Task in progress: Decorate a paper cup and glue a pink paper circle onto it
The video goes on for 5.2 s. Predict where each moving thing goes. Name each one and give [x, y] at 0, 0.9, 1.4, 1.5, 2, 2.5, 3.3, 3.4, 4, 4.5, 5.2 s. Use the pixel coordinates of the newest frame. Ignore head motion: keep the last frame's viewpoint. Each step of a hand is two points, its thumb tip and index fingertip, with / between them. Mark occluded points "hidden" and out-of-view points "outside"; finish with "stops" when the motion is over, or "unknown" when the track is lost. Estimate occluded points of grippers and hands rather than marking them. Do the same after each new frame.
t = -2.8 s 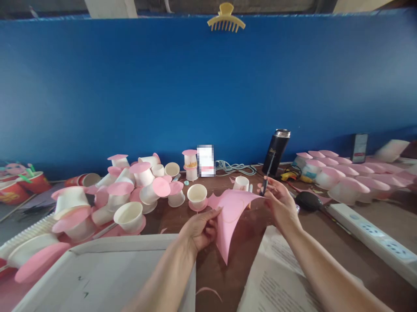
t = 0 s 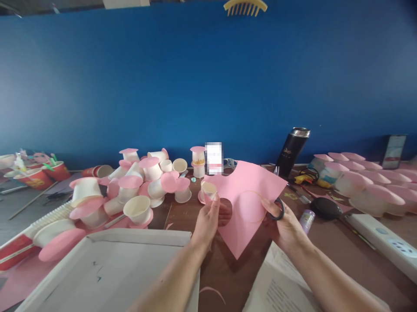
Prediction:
pink paper sheet: [246, 201] [231, 207] [216, 198] [216, 197] [218, 199] [217, 198] [217, 199] [217, 200] [215, 199] [215, 204] [214, 203]
black-handled scissors: [276, 208] [266, 205] [247, 216] [247, 214] [247, 215] [246, 214] [245, 214] [245, 215] [243, 215] stops
right hand: [262, 200]/[262, 199] [260, 204]/[254, 196] [246, 218]/[235, 215] [246, 218]/[236, 213] [243, 219]/[237, 220] [242, 220]/[238, 223] [241, 219]/[232, 212] [241, 219]/[231, 212] [239, 220]/[231, 211] stops

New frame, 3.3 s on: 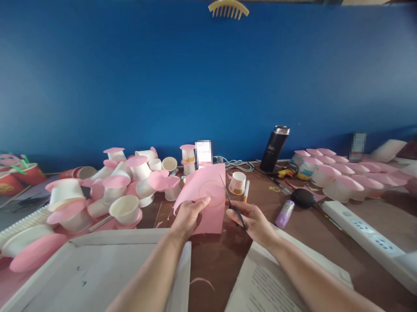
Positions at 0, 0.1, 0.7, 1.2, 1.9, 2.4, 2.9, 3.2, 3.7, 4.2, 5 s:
black-handled scissors: [232, 206] [232, 207] [230, 207] [229, 209] [229, 209] [227, 210] [227, 211] [227, 211] [226, 213] [227, 213] [230, 213]
left hand: [211, 199]/[199, 215] [211, 198]/[197, 216] [206, 195]/[204, 203] [206, 199]/[208, 203] [207, 198]/[207, 201] [195, 189]/[195, 181] [197, 192]/[199, 187] stops
right hand: [227, 211]/[220, 205] [227, 211]/[219, 205] [226, 212]/[219, 205] [225, 214]/[218, 207] [225, 214]/[219, 207] [223, 218]/[218, 210] [222, 218]/[218, 214] [222, 217]/[220, 217] [223, 221]/[225, 225] [224, 223]/[224, 225] [228, 222]/[221, 212]

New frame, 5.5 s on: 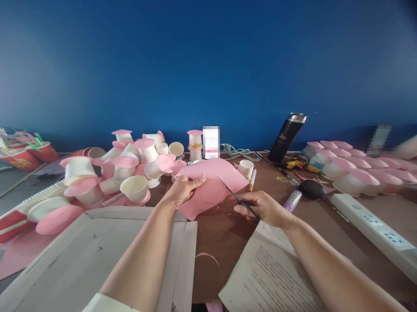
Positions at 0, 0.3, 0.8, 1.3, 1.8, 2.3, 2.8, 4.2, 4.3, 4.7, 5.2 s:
pink paper sheet: [210, 183] [211, 184] [211, 184] [211, 184] [211, 184] [211, 184] [210, 185] [235, 164] [233, 164] [223, 170] [216, 173]
black-handled scissors: [237, 199] [238, 199] [239, 201] [240, 202] [240, 203] [238, 202] [238, 203] [254, 184] [253, 185] [240, 193] [236, 194]
left hand: [207, 180]/[208, 175] [207, 180]/[209, 178] [206, 181]/[208, 178] [207, 183]/[208, 180] [208, 184]/[207, 186] [209, 184]/[208, 185] [208, 186]/[202, 189] [203, 175]/[205, 174] [213, 188]/[216, 182] [218, 179]/[218, 181] [215, 179]/[211, 179]
right hand: [235, 207]/[226, 200] [236, 208]/[227, 200] [237, 211]/[229, 203] [239, 212]/[236, 214] [238, 214]/[249, 220] [236, 211]/[237, 202] [237, 214]/[231, 208] [250, 184]/[250, 193] [249, 184]/[249, 193] [236, 193]/[233, 197] [231, 196]/[231, 203]

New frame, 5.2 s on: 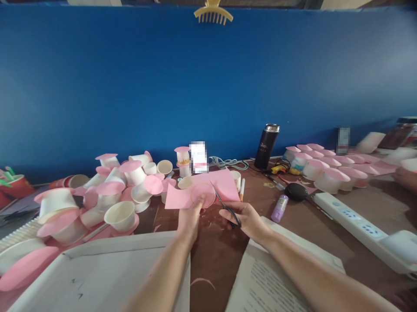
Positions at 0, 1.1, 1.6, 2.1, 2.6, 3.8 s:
right hand: [220, 211]/[221, 218] [220, 218]/[216, 199] [222, 214]/[220, 214] [223, 214]/[219, 211] [224, 213]/[220, 212] [225, 212]/[227, 219]

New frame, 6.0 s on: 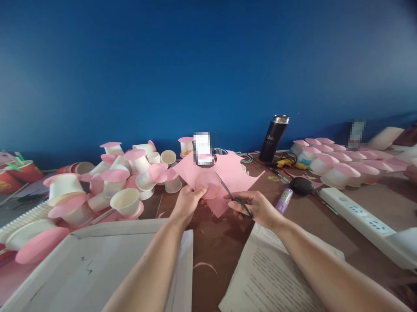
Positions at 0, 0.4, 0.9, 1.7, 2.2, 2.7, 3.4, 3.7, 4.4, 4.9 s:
left hand: [210, 185]/[205, 193] [212, 187]/[209, 192] [211, 186]/[209, 191] [209, 185]/[208, 189] [208, 184]/[207, 189] [208, 184]/[205, 192] [207, 183]/[208, 178] stops

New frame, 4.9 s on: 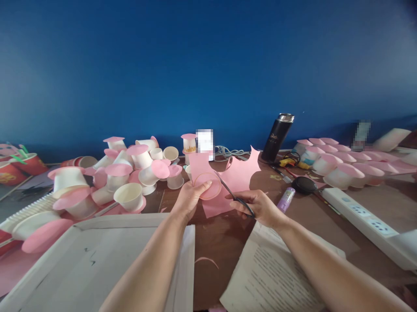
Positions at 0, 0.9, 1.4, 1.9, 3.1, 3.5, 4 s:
pink paper sheet: [223, 184] [222, 185] [221, 186] [222, 186] [223, 187] [223, 188] [222, 195]
left hand: [211, 182]/[213, 177] [210, 181]/[212, 177] [212, 181]/[212, 180] [214, 182]/[214, 179] [212, 181]/[213, 178] [208, 179]/[207, 185] [214, 183]/[212, 181]

